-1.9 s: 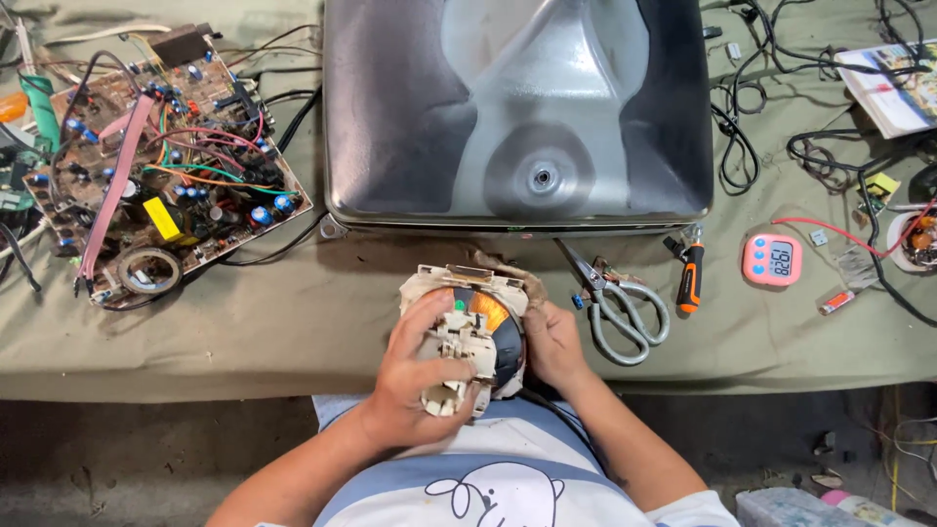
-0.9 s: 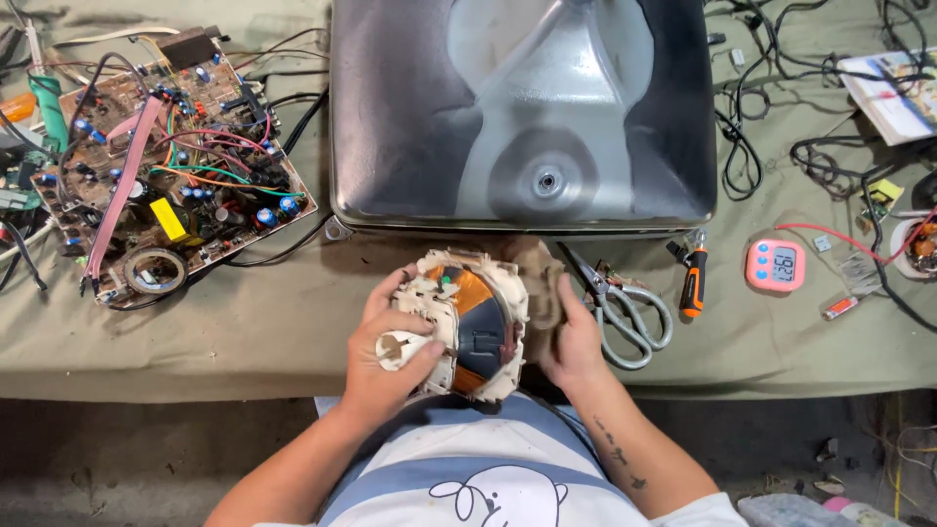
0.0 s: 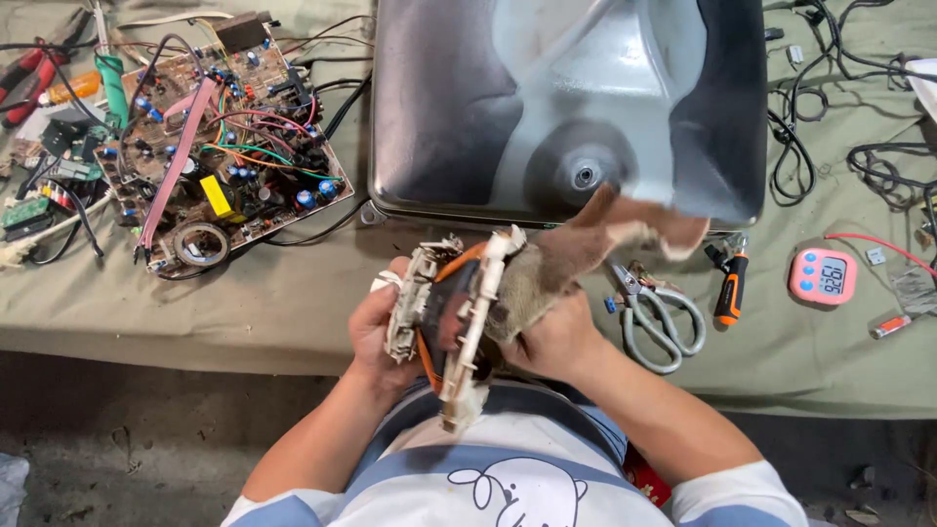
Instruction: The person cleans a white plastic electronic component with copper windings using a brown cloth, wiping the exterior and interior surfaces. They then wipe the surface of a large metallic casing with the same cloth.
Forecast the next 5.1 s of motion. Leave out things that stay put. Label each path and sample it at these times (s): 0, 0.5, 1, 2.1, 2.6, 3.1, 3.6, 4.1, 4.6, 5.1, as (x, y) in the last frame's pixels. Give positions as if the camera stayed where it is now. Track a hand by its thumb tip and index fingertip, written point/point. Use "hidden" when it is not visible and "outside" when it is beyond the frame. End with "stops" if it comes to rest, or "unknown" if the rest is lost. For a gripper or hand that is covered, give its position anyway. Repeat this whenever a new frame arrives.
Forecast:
white plastic deflection yoke with copper windings: (451, 322) (425, 326) (423, 316) (479, 365) (468, 359) (493, 362) (486, 350) (477, 353) (440, 330) (453, 337)
brown camouflage cloth: (571, 256) (529, 291) (538, 324) (565, 275) (584, 274) (568, 253) (571, 269) (554, 288) (606, 245) (553, 249)
left hand: (393, 285)/(417, 281) (363, 276)/(380, 265) (362, 280)/(378, 275) (432, 318)/(446, 311) (423, 313)/(437, 322) (440, 324)/(450, 318) (437, 305)/(445, 313) (438, 291)/(462, 290) (400, 272)/(439, 267) (412, 288)/(449, 287)
right hand: (487, 336)/(502, 339) (472, 330)/(490, 317) (528, 355)/(550, 368) (580, 288)/(554, 252) (567, 330)/(519, 280) (638, 304)/(581, 261) (562, 279)/(560, 262) (545, 292)/(539, 302) (602, 267)/(630, 299) (529, 270)/(536, 288)

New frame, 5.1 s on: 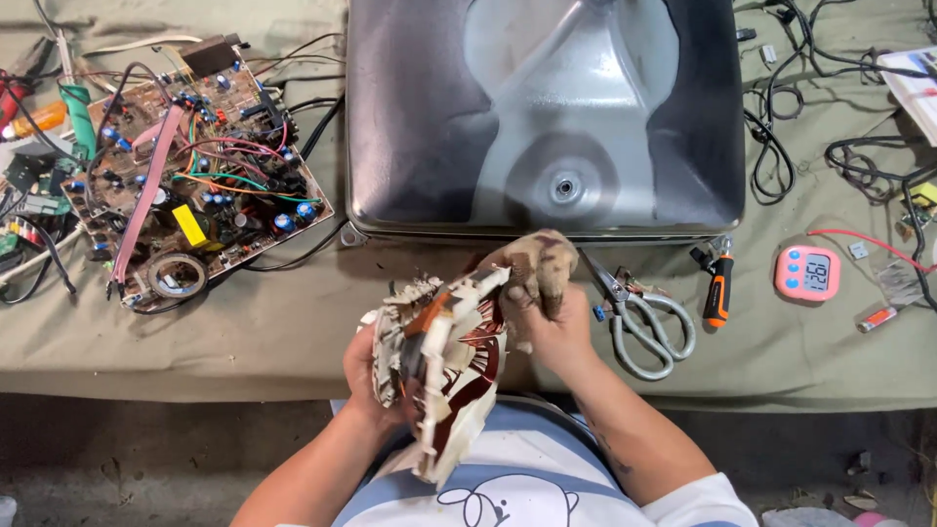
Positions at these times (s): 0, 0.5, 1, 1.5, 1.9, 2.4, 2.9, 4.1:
white plastic deflection yoke with copper windings: (439, 363) (431, 377) (439, 384) (435, 379) (446, 366) (93, 123) outside outside
brown camouflage cloth: (536, 268) (560, 266) (540, 268) (542, 290) (536, 270) (539, 168) (542, 172) (547, 177)
left hand: (396, 316)/(434, 311) (383, 322)/(421, 303) (384, 344)/(423, 298) (384, 336)/(416, 298) (386, 327)/(423, 279) outside outside outside
right hand: (514, 290)/(521, 308) (524, 302)/(541, 271) (516, 313)/(512, 290) (525, 325)/(519, 310) (516, 310)/(518, 279) (509, 183)/(518, 178) (502, 187)/(510, 186) (507, 192)/(516, 196)

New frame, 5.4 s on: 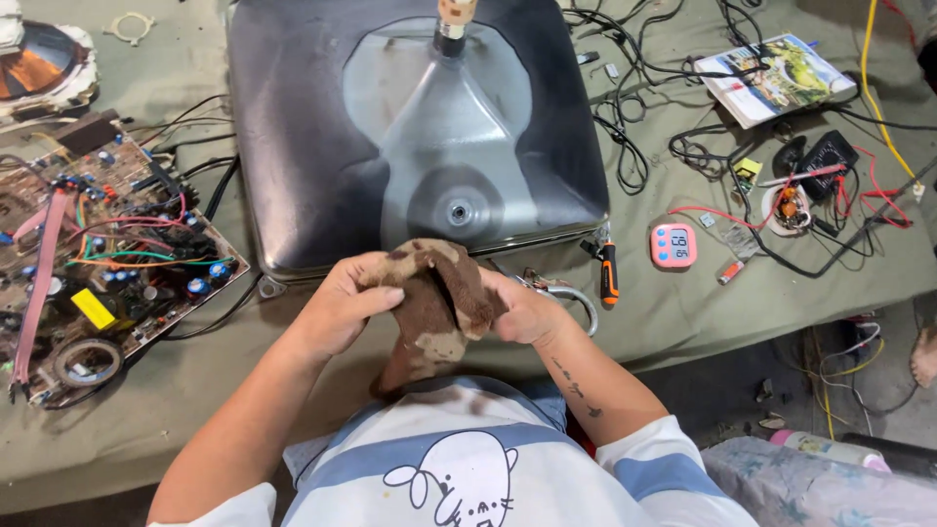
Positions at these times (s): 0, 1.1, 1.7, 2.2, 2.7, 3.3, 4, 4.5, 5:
brown camouflage cloth: (436, 305) (411, 268) (382, 152) (359, 104) (322, 149) (287, 35) (275, 22) (287, 64) (325, 162)
left hand: (405, 294)/(408, 285) (360, 271)/(305, 193) (352, 130)/(318, 72) (399, 100)/(372, 49) (379, 190)/(349, 124) (323, 55)/(327, 28) (341, 53)/outside (323, 107)/(308, 54) (363, 213)/(355, 153)
right hand: (501, 335)/(437, 277) (495, 274)/(496, 248) (475, 133)/(471, 115) (437, 41)/outside (419, 59)/(440, 26) (416, 58)/(442, 32) (419, 59)/(448, 32) stops

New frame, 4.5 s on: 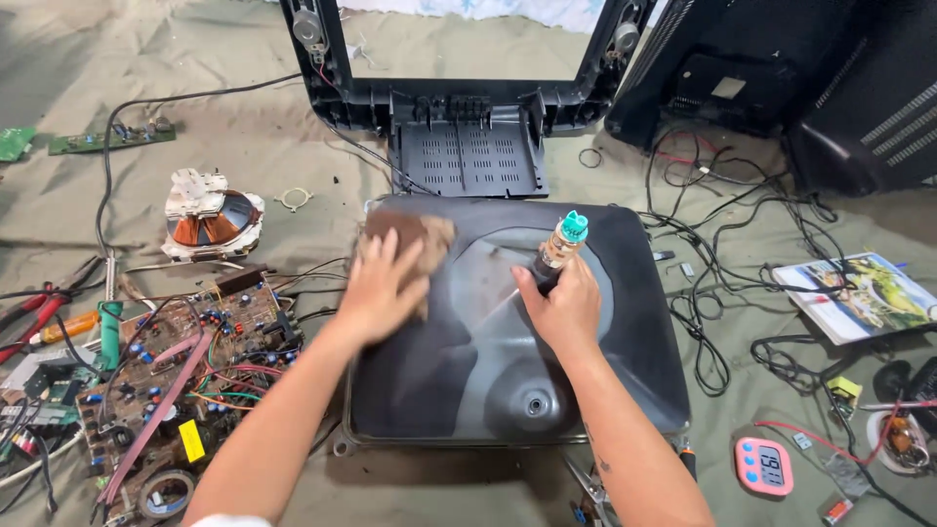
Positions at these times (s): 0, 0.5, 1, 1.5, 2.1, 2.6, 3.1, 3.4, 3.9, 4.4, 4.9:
brown camouflage cloth: (404, 255) (417, 340) (406, 268) (389, 234) (390, 372) (391, 268) (421, 330) (411, 332) (431, 378) (489, 382) (511, 397)
left hand: (425, 291)/(422, 248) (440, 391)/(444, 336) (430, 303)/(430, 263) (412, 260)/(403, 228) (416, 416)/(415, 361) (409, 301)/(405, 260) (440, 379)/(446, 333) (430, 379)/(435, 331) (456, 440)/(469, 394) outside/(507, 467) (451, 376)/(445, 331)
right hand: (515, 273)/(544, 250) (514, 273)/(543, 251) (515, 272)/(544, 250) (519, 271)/(546, 250) (522, 272)/(549, 249) (518, 273)/(552, 270) (517, 272)/(553, 274) (517, 274)/(553, 272) (514, 299)/(565, 266) (434, 446)/(442, 379) (470, 437)/(477, 406)

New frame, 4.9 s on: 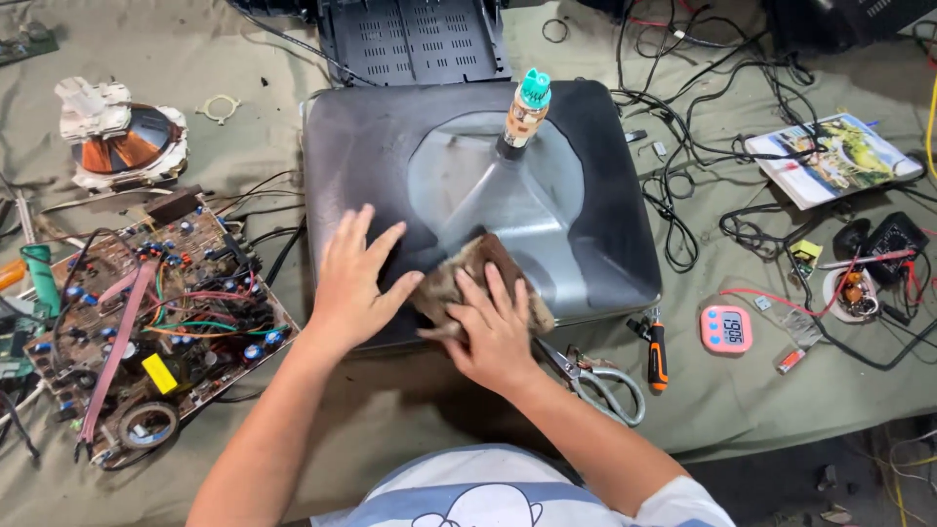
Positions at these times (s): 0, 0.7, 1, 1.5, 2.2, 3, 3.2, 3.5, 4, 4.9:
brown camouflage cloth: (483, 293) (571, 273) (600, 209) (606, 277) (603, 205) (593, 113) (598, 130) (626, 251) (596, 193) (577, 258)
right hand: (446, 336)/(449, 305) (540, 285)/(552, 237) (585, 203)/(602, 171) (576, 291)/(599, 243) (614, 193)/(618, 171) (573, 117)/(592, 85) (591, 136)/(606, 103) (598, 269)/(624, 224) (557, 205)/(585, 168) (551, 288)/(553, 241)

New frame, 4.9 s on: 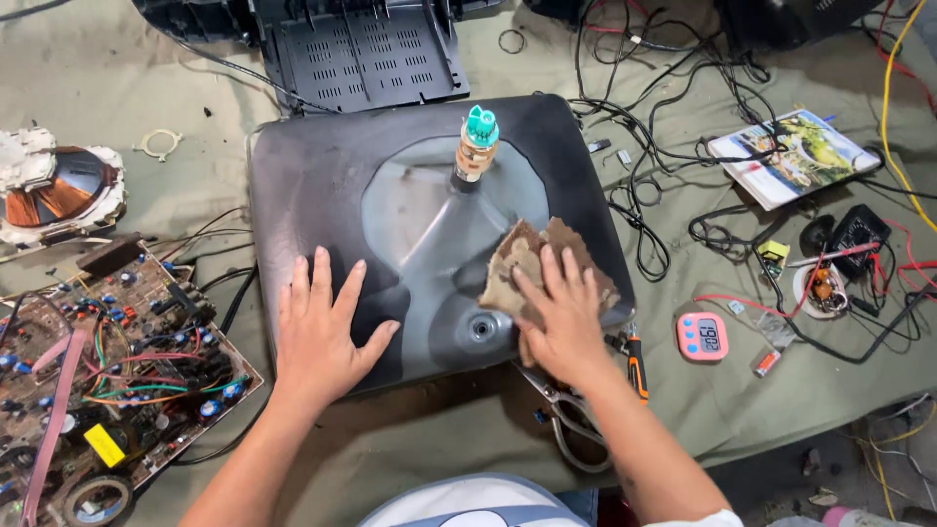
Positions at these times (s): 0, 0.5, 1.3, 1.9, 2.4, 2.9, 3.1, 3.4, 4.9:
brown camouflage cloth: (545, 281) (509, 111) (606, 306) (603, 266) (581, 234) (516, 274) (568, 185) (556, 245) (561, 200)
right hand: (521, 313)/(518, 266) (473, 110)/(488, 97) (571, 332)/(620, 294) (574, 275)/(599, 246) (556, 258)/(572, 232) (487, 311)/(499, 257) (551, 202)/(573, 173) (523, 266)/(542, 226) (539, 221)/(555, 192)

